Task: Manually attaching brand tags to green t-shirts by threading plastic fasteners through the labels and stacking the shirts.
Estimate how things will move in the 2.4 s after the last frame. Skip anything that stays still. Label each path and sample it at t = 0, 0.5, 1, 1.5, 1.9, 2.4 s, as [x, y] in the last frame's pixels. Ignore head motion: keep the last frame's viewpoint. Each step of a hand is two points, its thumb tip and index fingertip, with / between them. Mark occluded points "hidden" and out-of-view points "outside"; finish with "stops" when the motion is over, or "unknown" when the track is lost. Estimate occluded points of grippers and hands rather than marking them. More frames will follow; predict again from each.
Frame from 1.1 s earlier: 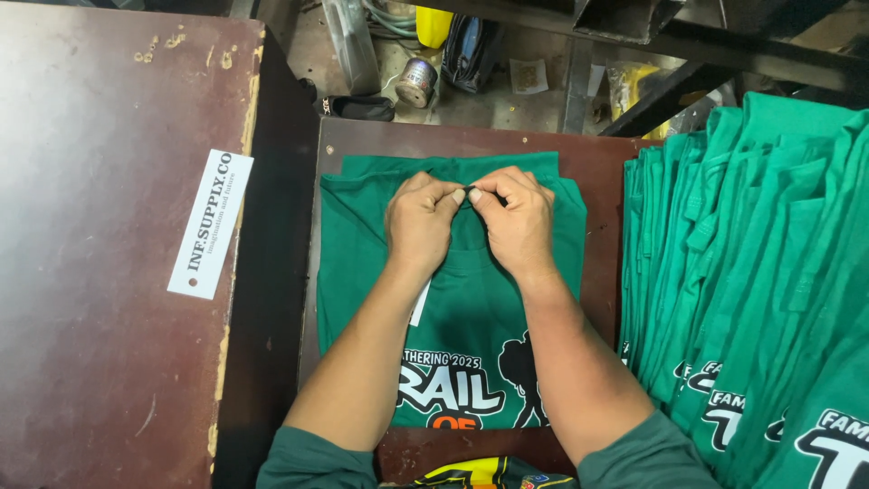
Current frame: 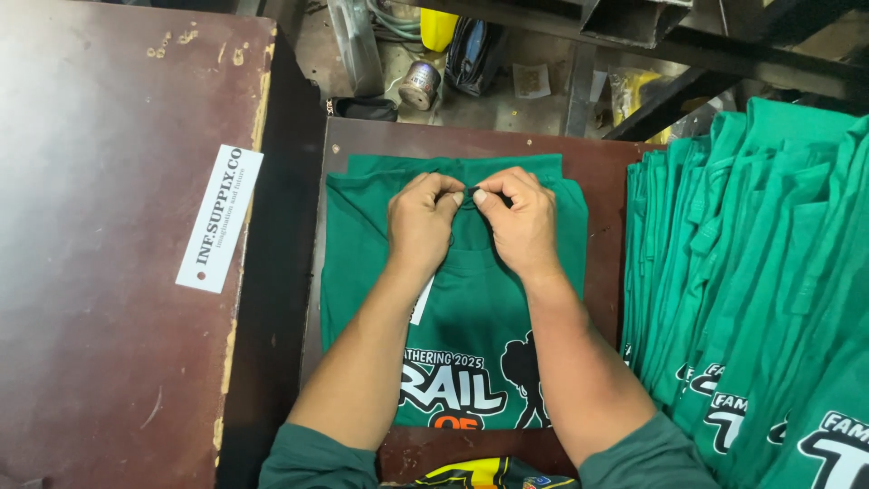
thin black plastic tag fastener: [470, 192] [468, 189] [472, 188] [481, 209] [483, 213] [473, 203]
left hand: [458, 196]/[461, 189] [461, 191]/[467, 183] [462, 194]/[466, 169] [485, 213]/[486, 207] [485, 214]/[484, 213] [456, 181]/[455, 185]
right hand: [479, 193]/[478, 193] [470, 188]/[466, 180] [483, 184]/[487, 194] [475, 204]/[486, 217] [482, 202]/[493, 221] [492, 205]/[489, 189]

